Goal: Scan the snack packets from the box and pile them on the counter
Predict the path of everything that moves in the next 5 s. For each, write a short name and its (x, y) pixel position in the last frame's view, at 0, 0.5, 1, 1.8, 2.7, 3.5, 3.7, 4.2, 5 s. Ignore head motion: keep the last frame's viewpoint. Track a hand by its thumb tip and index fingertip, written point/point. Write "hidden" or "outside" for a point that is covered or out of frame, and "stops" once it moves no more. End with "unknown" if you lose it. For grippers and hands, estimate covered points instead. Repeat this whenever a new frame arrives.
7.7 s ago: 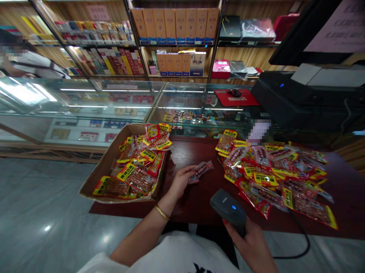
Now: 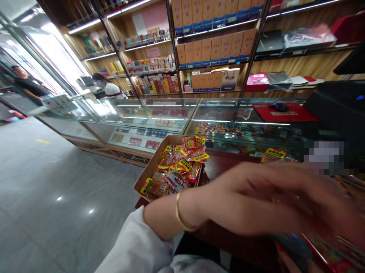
black barcode scanner: hidden hidden (286, 238) (283, 246) (287, 236) (293, 241) stops
yellow-ended snack stick packet: hidden (170, 155) (165, 145) (246, 189) (318, 180) (362, 192) stops
yellow-ended snack stick packet: hidden hidden hidden hidden hidden (171, 155) (173, 153) (171, 144) (241, 189)
left hand: (248, 171)/(250, 167) (170, 164)/(167, 156) (169, 156)/(168, 148) (238, 190)/(236, 183) (305, 178)/(306, 176) (179, 159)/(173, 162) (183, 158)/(176, 160) (173, 147)/(172, 151) (238, 187)/(242, 184)

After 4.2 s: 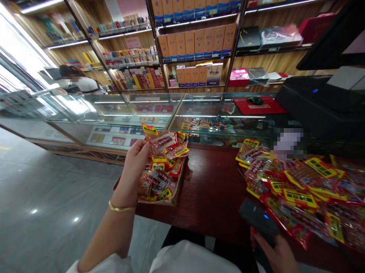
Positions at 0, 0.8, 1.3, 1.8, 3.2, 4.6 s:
black barcode scanner: (259, 219) (259, 219) (257, 226) (256, 221) (261, 219) (253, 225)
yellow-ended snack stick packet: (149, 141) (218, 180) (220, 181) (216, 175) (308, 175) (308, 175)
clear dark-red snack packet: hidden (159, 150) (159, 150) (159, 150) (156, 151) (218, 179)
left hand: (151, 144)/(151, 148) (214, 178)/(219, 175) (218, 184)/(220, 174) (215, 177)/(216, 169) (153, 151)/(152, 151) (217, 178)/(217, 178)
right hand: (252, 230)/(253, 238) (251, 227)/(251, 234) (255, 238)/(253, 235) (252, 232)/(250, 231) (255, 228)/(252, 236) (250, 237)/(248, 234)

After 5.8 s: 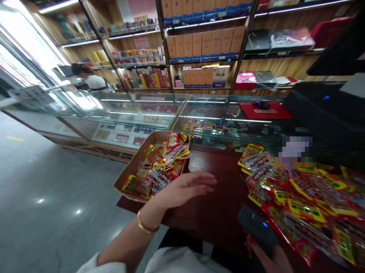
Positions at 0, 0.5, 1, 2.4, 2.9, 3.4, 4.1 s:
black barcode scanner: (258, 227) (256, 226) (255, 224) (257, 230) (264, 216) (261, 212) (258, 217)
yellow-ended snack stick packet: (152, 155) (152, 156) hidden (211, 199) (280, 179) (351, 183) (363, 191)
left hand: (206, 186)/(211, 175) (151, 161)/(160, 153) unknown
right hand: (247, 237)/(245, 243) (249, 236)/(245, 240) (247, 234)/(245, 240) (254, 241)/(251, 239) (260, 220)/(252, 221) (256, 222)/(250, 221) (250, 224)/(249, 219)

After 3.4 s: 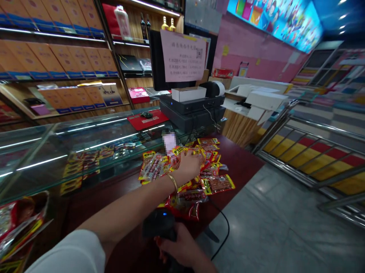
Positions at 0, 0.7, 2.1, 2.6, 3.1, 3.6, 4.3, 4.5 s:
black barcode scanner: (160, 225) (165, 229) (173, 231) (163, 241) (163, 242) (164, 238) (178, 234) (181, 235)
yellow-ended snack stick packet: (193, 158) (203, 155) hidden hidden hidden hidden hidden hidden
clear dark-red snack packet: (17, 231) (17, 231) (17, 231) (9, 255) outside (146, 183) (142, 210) (142, 209)
left hand: (201, 167)/(203, 161) (218, 165)/(213, 152) outside outside outside (129, 208)/(134, 196) (126, 232)/(140, 206) (124, 234)/(140, 207)
right hand: (153, 245)/(155, 244) (155, 249)/(162, 236) (165, 248)/(168, 241) (157, 266)/(164, 265) (156, 267)/(163, 265) (155, 262)/(163, 260) (168, 256)/(178, 268) (172, 258)/(184, 270)

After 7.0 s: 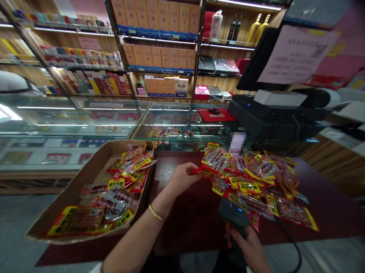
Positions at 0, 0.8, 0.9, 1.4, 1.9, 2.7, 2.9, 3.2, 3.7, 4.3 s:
black barcode scanner: (234, 215) (231, 220) (233, 221) hidden hidden (224, 215) (230, 219) (228, 201) (233, 200) (231, 199)
small red snack packet: (199, 171) (195, 176) (193, 175) (193, 176) (193, 175) (197, 179) (196, 178) (192, 175) (246, 157) hidden
left hand: (202, 178)/(199, 174) (194, 171)/(193, 167) (194, 170)/(193, 167) (195, 169)/(193, 167) (195, 170)/(193, 167) (197, 174)/(196, 170) (196, 173)/(195, 170) (193, 170)/(192, 167) (266, 163)/(261, 157) (280, 171)/(274, 160)
right hand: (230, 225)/(227, 231) (227, 231)/(228, 238) (228, 233)/(230, 242) unknown

